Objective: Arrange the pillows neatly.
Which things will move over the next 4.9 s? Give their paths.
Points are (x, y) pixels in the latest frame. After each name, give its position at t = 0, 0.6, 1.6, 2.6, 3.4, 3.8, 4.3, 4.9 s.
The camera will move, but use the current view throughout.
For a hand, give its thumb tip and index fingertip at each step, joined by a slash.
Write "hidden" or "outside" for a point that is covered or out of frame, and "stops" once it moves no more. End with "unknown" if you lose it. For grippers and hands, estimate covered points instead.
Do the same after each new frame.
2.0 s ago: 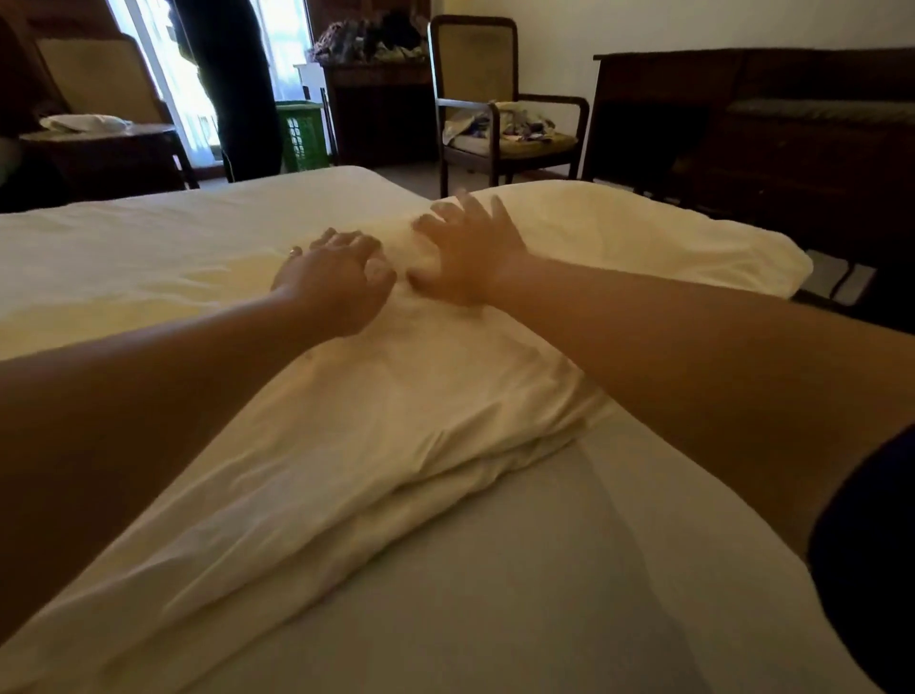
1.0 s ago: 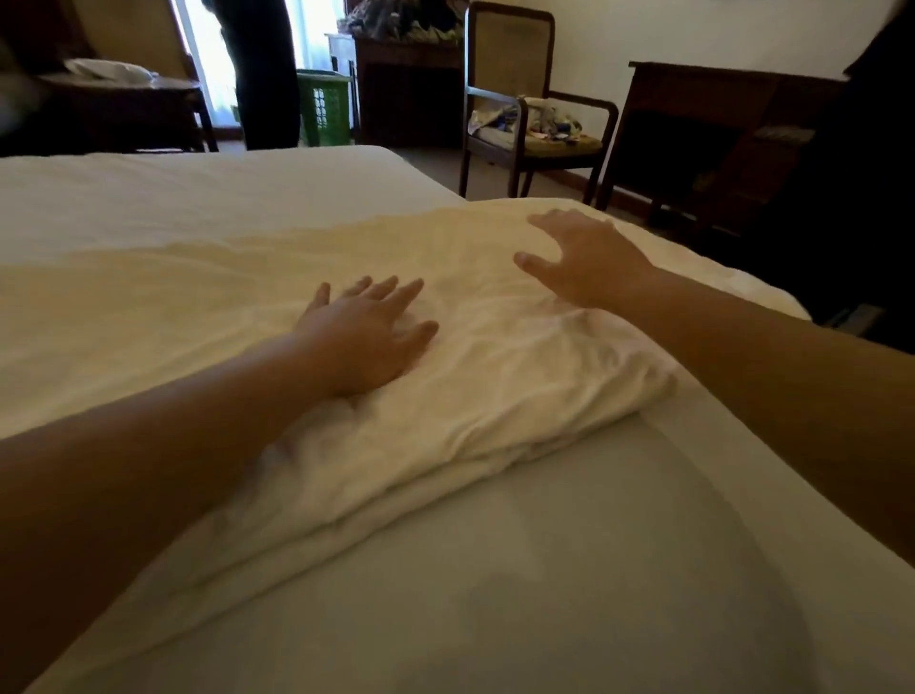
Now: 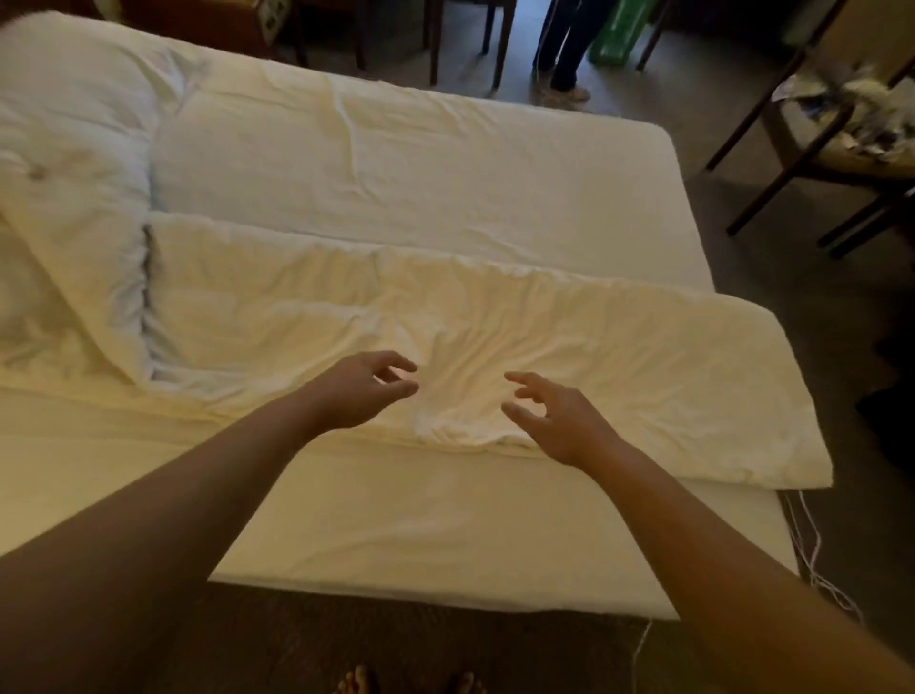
white folded duvet: (372, 336) (372, 336) (236, 310) (129, 262) (107, 266) outside outside (65, 276)
left hand: (416, 384)/(417, 371) (247, 325)/(228, 271) (176, 378)/(186, 363) outside (39, 241)/(57, 244) outside outside outside
right hand: (504, 404)/(506, 374) (362, 324)/(382, 281) (213, 364)/(245, 342) (67, 307)/(53, 267) outside/(6, 296) outside outside outside

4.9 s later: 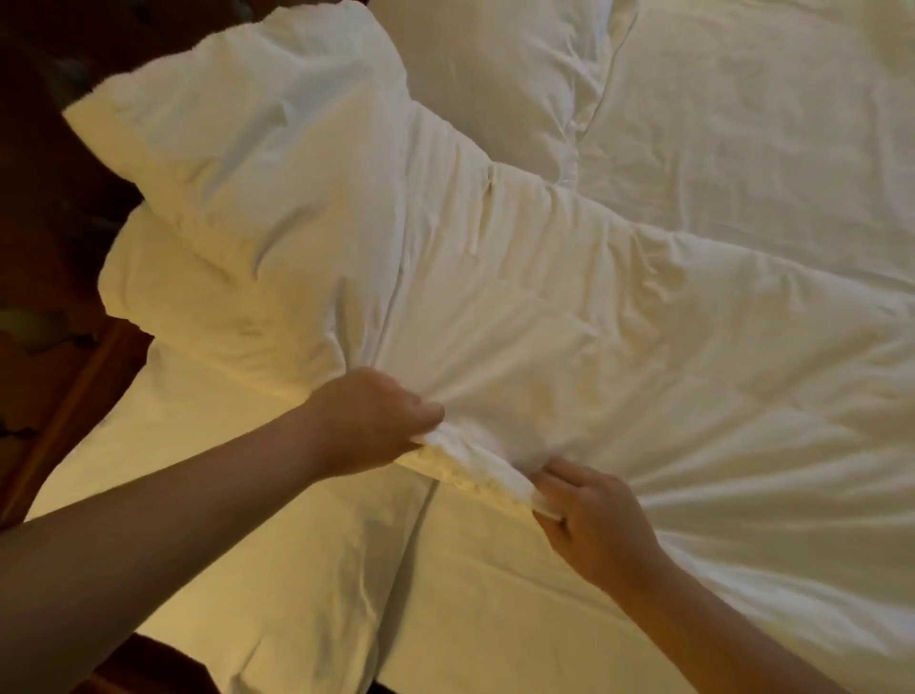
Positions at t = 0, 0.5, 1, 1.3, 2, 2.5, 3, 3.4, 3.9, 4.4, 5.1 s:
white folded duvet: (643, 386) (527, 298) (390, 212) (371, 252) (403, 301) (399, 301) (397, 292) (443, 313) (464, 317) (511, 311) (680, 391)
left hand: (415, 446)/(412, 426) (223, 96)/(111, 52) (132, 292)/(126, 303) (226, 179)/(195, 162) (296, 246)/(243, 223) (250, 261)/(220, 259) (286, 225)/(250, 196) (285, 259)/(249, 239) (338, 277)/(304, 236) (419, 333)/(405, 279) (568, 433)/(549, 373)
right hand: (537, 506)/(513, 465) (335, 129)/(391, 132) (215, 207)/(208, 157) (246, 222)/(232, 213) (301, 153)/(338, 125) (281, 187)/(277, 153) (275, 224)/(260, 198) (396, 171)/(422, 149) (417, 214)/(441, 174) (423, 353)/(429, 289) (572, 493)/(610, 427)

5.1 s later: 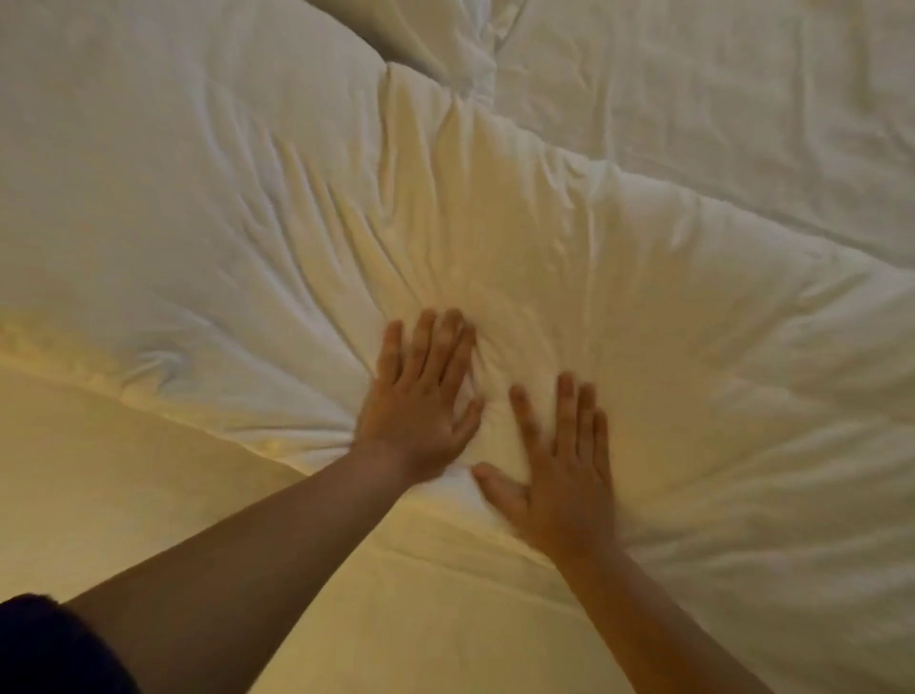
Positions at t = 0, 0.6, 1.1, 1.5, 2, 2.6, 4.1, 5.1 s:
white folded duvet: (600, 343) (642, 355) (602, 378) (659, 388) (736, 413) (753, 413) (478, 274) (478, 274)
left hand: (478, 396)/(458, 327) (543, 235)/(538, 196) (495, 186)/(433, 128) (593, 264)/(598, 198) (747, 375)/(746, 310) (634, 421)/(590, 345) unknown
right hand: (481, 463)/(525, 387) (531, 256)/(549, 199) (645, 257)/(706, 216) (619, 272)/(650, 212) (740, 407)/(773, 346) (841, 530)/outside unknown

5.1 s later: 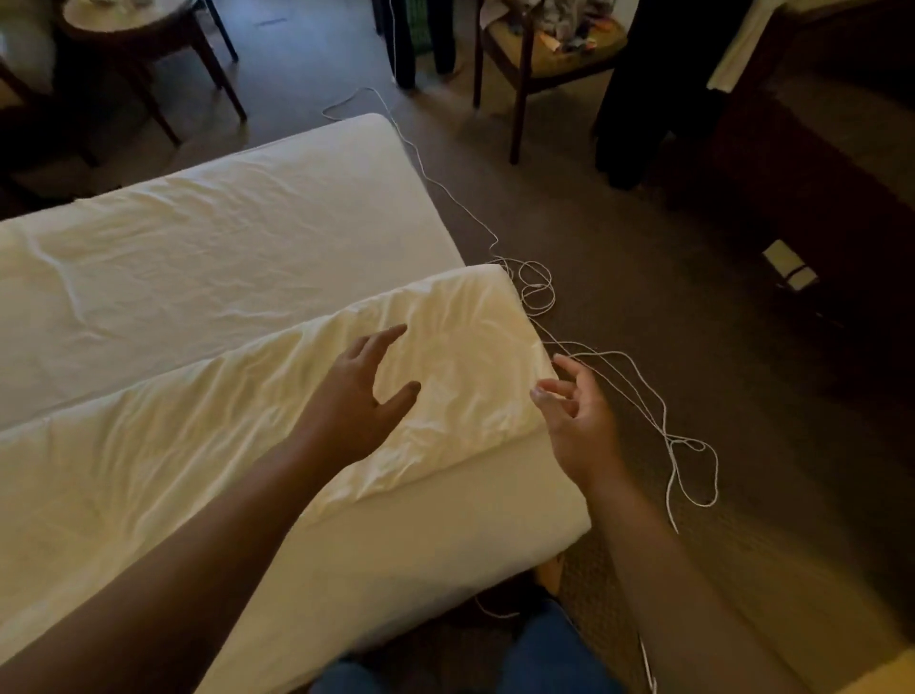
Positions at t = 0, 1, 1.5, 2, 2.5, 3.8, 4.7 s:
white folded duvet: (214, 451) (214, 451) (432, 348) (414, 347) (347, 360) outside outside
left hand: (416, 384)/(404, 324) (558, 352)/(549, 347) (562, 413)/(545, 409) (541, 395)/(540, 396) (468, 387)/(458, 377) (124, 549)/(124, 561) outside
right hand: (534, 390)/(550, 358) (516, 300)/(515, 269) (490, 273)/(491, 260) (487, 279)/(490, 268) (452, 244)/(456, 237) (95, 385)/(97, 359) outside

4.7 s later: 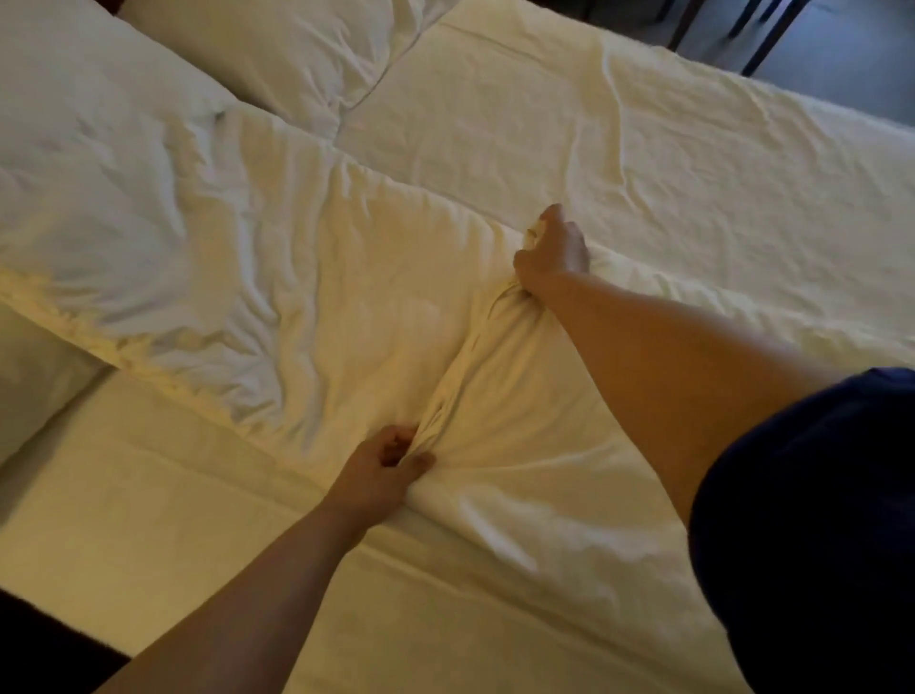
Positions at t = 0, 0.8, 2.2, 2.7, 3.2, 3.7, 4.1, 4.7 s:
white folded duvet: (386, 322) (490, 388) (520, 410) (513, 395) (503, 371) (510, 375) (502, 388) (496, 366)
left hand: (431, 455)/(429, 447) (658, 410)/(657, 343) (631, 331)/(624, 273) (625, 370)/(612, 317) (521, 410)/(510, 355) (587, 556)/(581, 484) (570, 547)/(528, 474) (556, 471)/(553, 404)
right hand: (530, 251)/(541, 225) (772, 378)/(843, 332) (714, 367)/(764, 338) (702, 413)/(736, 381) (771, 529)/(813, 498) (614, 560)/(657, 510) (718, 612)/(772, 586) (644, 511)/(685, 460)

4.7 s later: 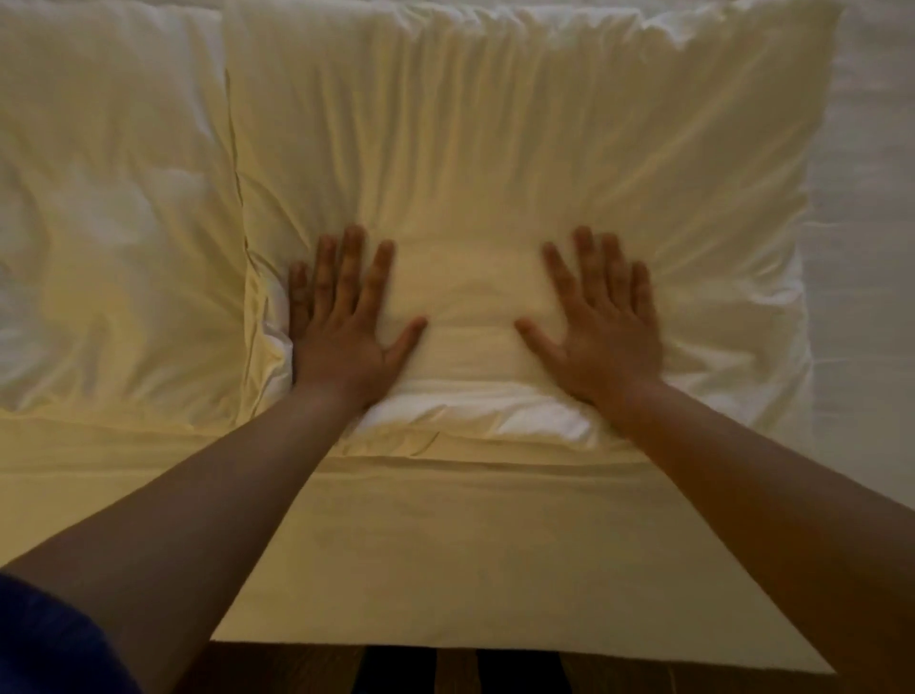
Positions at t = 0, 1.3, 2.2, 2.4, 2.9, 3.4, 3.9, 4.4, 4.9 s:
white folded duvet: (329, 222) (387, 288) (336, 251) (335, 245) (331, 244) (194, 234) stops
left hand: (415, 318)/(378, 243) (444, 114)/(385, 28) (425, 315)/(352, 227) (414, 311)/(318, 228) (462, 423)/(404, 328) (360, 295)/(322, 231) unknown
right hand: (524, 321)/(556, 246) (560, 79)/(613, 27) (595, 308)/(641, 238) (629, 301)/(694, 243) (552, 403)/(606, 322) (684, 330)/(656, 252) unknown

